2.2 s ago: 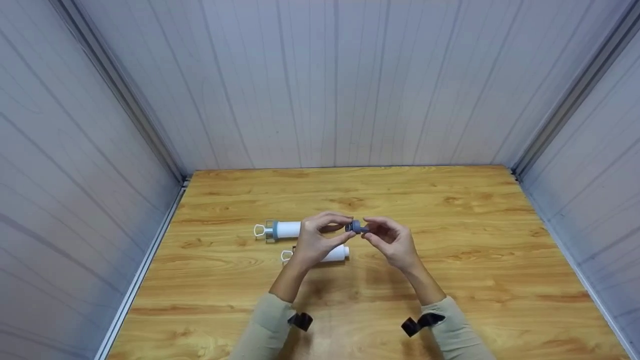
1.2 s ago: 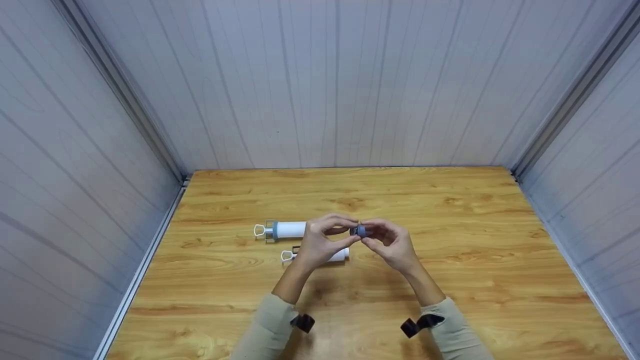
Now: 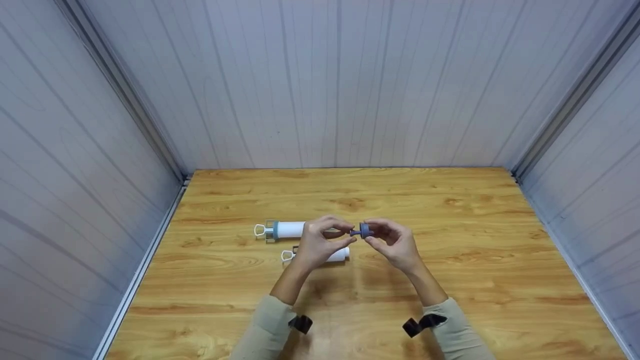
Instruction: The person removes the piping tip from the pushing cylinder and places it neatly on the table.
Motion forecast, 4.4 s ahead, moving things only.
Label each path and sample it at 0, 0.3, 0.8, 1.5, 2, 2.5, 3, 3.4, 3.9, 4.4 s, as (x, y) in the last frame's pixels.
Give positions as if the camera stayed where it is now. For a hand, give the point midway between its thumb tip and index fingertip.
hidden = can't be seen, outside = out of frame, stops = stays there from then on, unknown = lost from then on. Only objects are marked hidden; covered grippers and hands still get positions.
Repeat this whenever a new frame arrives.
gray piping tip: (357, 232) (358, 232) (360, 232) (365, 230) (382, 227) (395, 225) (401, 228) (401, 234) (404, 243) (404, 250)
gray coupler ring: (364, 230) (369, 230) (379, 230) (401, 234) (421, 230) (436, 228) (445, 228) (445, 231) (443, 237) (442, 243)
left hand: (351, 232) (350, 231) (350, 232) (356, 230) (374, 227) (386, 224) (392, 227) (394, 233) (395, 242) (397, 247)
right hand: (364, 230) (369, 229) (378, 229) (400, 234) (421, 231) (435, 230) (443, 229) (444, 231) (441, 236) (440, 241)

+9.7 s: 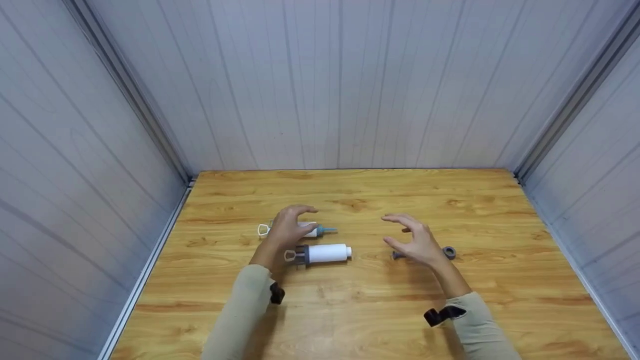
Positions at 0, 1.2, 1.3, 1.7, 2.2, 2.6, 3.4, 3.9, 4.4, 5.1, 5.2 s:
white piping cylinder with teal collar: (305, 230) (305, 230) (305, 230) (294, 228) (295, 227) (295, 225) (304, 221) (317, 219) (332, 219) (345, 222) (346, 226)
teal piping tip with coupler: (324, 230) (324, 230) (324, 230) (324, 230) (325, 228) (325, 226) (334, 221) (348, 220) (361, 221) (375, 225) (377, 228)
left hand: (315, 216) (290, 227) (289, 227) (288, 229) (287, 228) (287, 225) (295, 222) (308, 220) (320, 219) (333, 224) (335, 225)

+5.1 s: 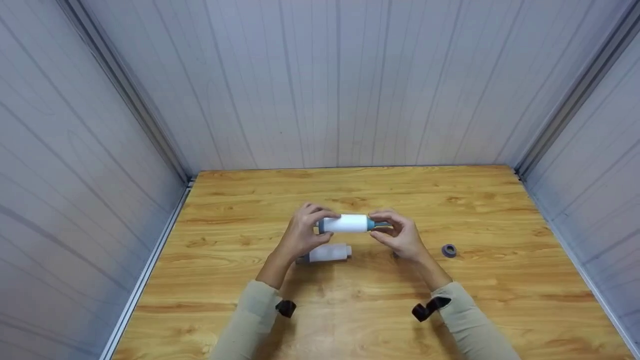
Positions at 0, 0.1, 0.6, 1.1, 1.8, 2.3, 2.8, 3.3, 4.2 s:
white piping cylinder with teal collar: (343, 223) (344, 226) (346, 229) (347, 232) stops
teal piping tip with coupler: (375, 224) (377, 227) (379, 230) (381, 232) stops
left hand: (333, 223) (335, 225) (336, 229) (337, 232) stops

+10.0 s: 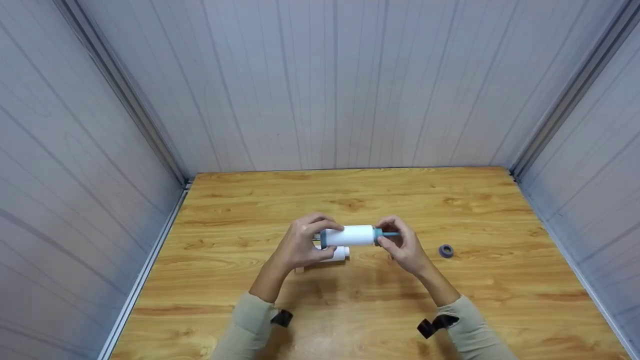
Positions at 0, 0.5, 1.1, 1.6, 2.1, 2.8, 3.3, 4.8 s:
white piping cylinder with teal collar: (346, 236) (346, 235) (346, 236) (346, 235) (346, 236) (340, 239) (331, 245) (326, 281)
left hand: (336, 237) (336, 237) (336, 237) (337, 238) (335, 238) (329, 241) (321, 247) (316, 282)

